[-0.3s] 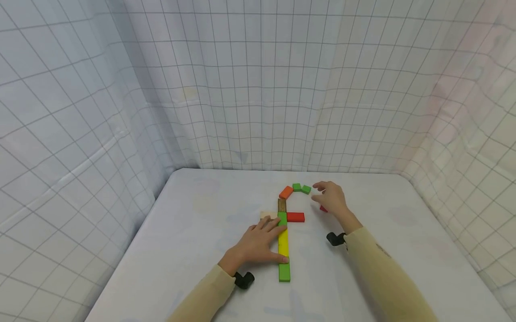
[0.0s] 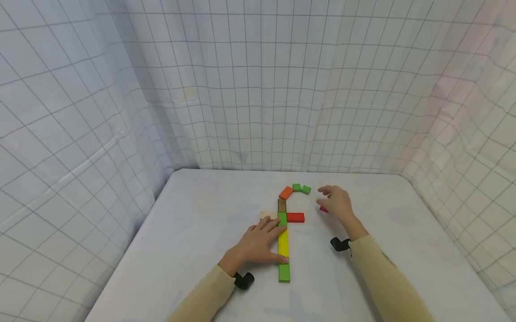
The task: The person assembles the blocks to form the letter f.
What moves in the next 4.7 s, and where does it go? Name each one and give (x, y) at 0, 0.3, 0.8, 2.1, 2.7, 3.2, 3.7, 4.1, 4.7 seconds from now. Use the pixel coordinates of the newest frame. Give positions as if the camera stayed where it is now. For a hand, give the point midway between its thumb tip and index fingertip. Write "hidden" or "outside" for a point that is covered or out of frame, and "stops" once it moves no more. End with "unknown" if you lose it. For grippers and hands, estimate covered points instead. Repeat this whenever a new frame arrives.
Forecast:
small magenta block: (323, 209) (323, 209) (325, 206) (325, 205) (324, 202) (321, 197) (316, 193) stops
right hand: (310, 195) (314, 199) (315, 204) (316, 205) (315, 201) (311, 197) (307, 195) stops

